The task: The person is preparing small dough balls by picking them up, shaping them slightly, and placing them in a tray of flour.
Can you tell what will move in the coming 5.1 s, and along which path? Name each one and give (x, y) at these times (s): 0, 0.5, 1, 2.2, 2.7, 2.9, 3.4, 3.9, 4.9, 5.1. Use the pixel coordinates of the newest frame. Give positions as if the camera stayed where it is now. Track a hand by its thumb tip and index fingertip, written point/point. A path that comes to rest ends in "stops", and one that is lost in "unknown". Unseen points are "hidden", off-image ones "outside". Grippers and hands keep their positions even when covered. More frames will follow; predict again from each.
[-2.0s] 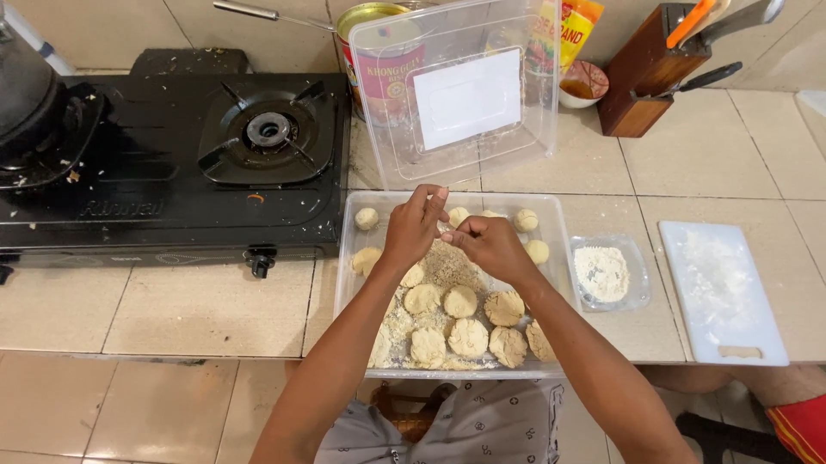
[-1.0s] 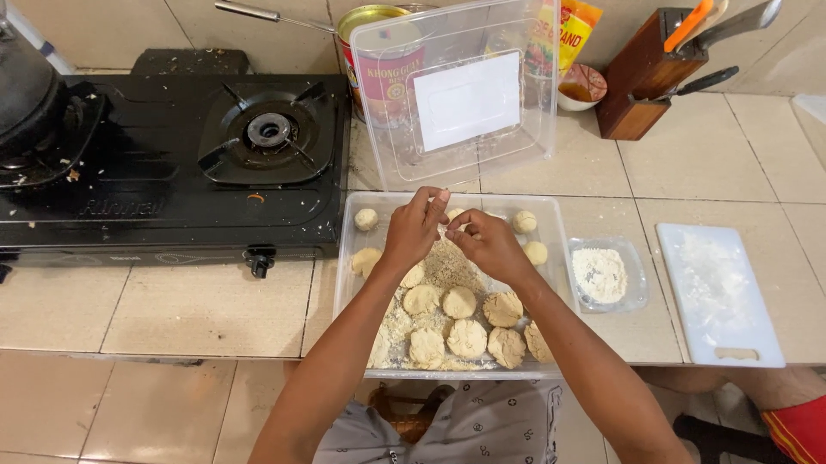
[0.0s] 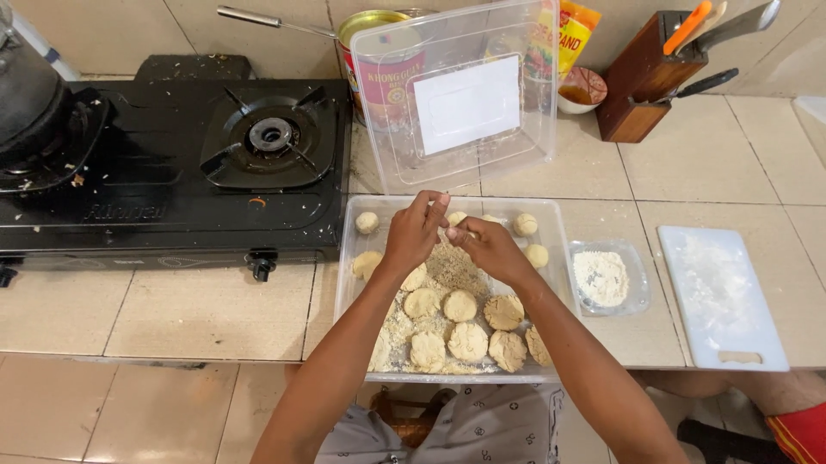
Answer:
right hand: (448, 230)/(453, 243) (449, 241)/(457, 224) (441, 249)/(453, 237) (451, 235)/(461, 241) (440, 250)/(457, 248) (450, 243)/(463, 253) (452, 243)/(451, 252) (450, 252)/(445, 242) (436, 258)/(440, 260) (436, 260)/(452, 260)

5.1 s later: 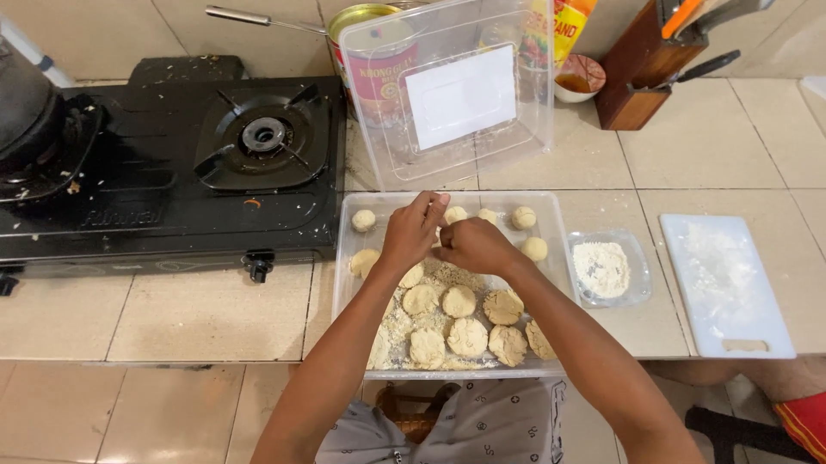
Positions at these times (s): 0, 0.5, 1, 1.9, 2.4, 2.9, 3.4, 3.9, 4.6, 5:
right hand: (436, 257)/(451, 257) (440, 252)/(445, 237) (442, 246)/(453, 238) (444, 241)/(444, 234) (445, 236)/(459, 239) (442, 237)/(445, 235) (448, 227)/(439, 218) (442, 246)/(443, 230) (451, 246)/(444, 237) (448, 240)/(441, 228)

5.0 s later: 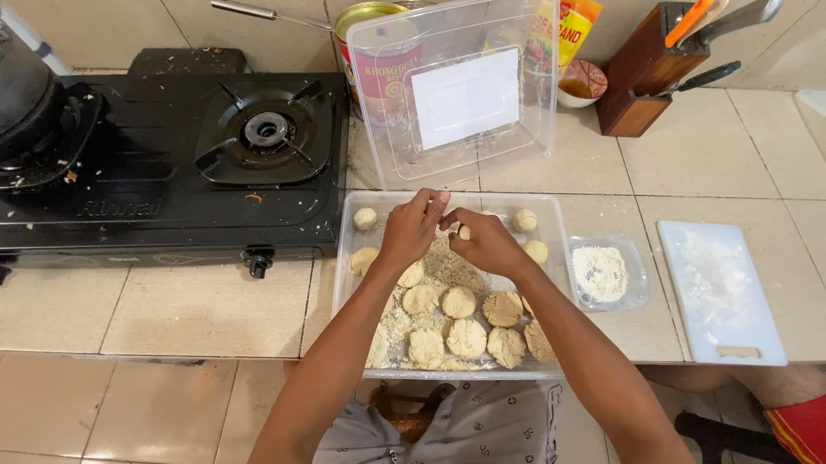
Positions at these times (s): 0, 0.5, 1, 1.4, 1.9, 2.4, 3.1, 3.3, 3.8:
right hand: (449, 239)/(442, 227) (441, 251)/(455, 226) (441, 238)/(456, 244) (441, 254)/(454, 237) (446, 252)/(444, 237) (448, 234)/(465, 247) (440, 244)/(451, 244) (434, 253)/(443, 244) (445, 250)/(450, 228)

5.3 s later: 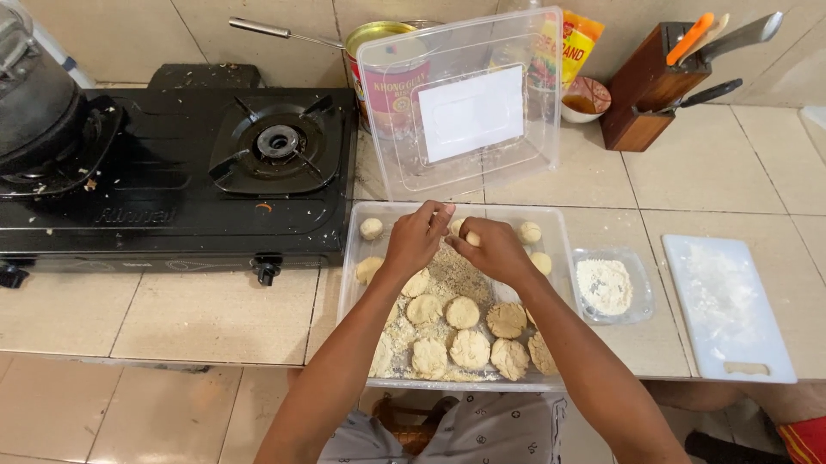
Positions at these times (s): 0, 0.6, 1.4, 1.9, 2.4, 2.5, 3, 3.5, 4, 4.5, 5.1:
right hand: (452, 244)/(462, 241) (450, 244)/(464, 250) (451, 249)/(462, 246) (443, 257)/(456, 255) (450, 259)/(460, 237) (446, 254)/(452, 238) (444, 261)/(454, 251) (450, 241)/(465, 247) (450, 243)/(461, 249) (443, 253)/(449, 243) (440, 259)/(448, 246)

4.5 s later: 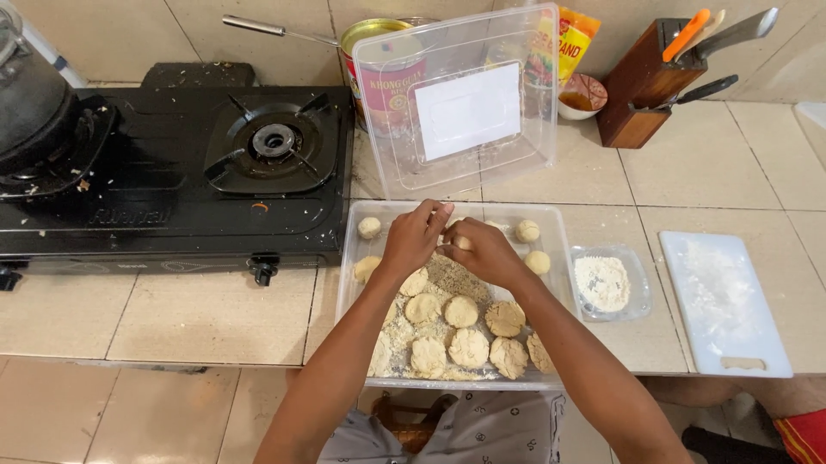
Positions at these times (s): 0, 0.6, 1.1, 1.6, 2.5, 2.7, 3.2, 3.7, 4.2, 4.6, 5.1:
right hand: (440, 251)/(446, 241) (437, 257)/(445, 244) (438, 259)/(446, 251) (443, 257)/(444, 243) (447, 259)/(445, 247) (441, 259)/(444, 244) (448, 266)/(453, 253) (447, 255)/(440, 243) (447, 264)/(448, 251) (440, 257)/(440, 252) (440, 265)/(448, 258)

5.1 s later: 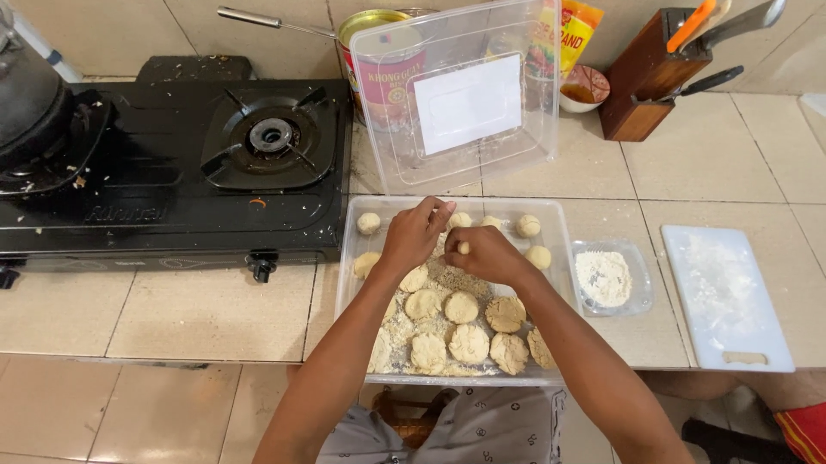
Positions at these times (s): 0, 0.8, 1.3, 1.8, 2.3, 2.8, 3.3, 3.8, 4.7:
right hand: (441, 261)/(449, 253) (443, 266)/(457, 250) (446, 248)/(444, 240) (446, 258)/(451, 244) (447, 252)/(447, 236) (448, 253)/(458, 244) (445, 264)/(459, 247) (447, 247)/(461, 247) (445, 249)/(466, 258)

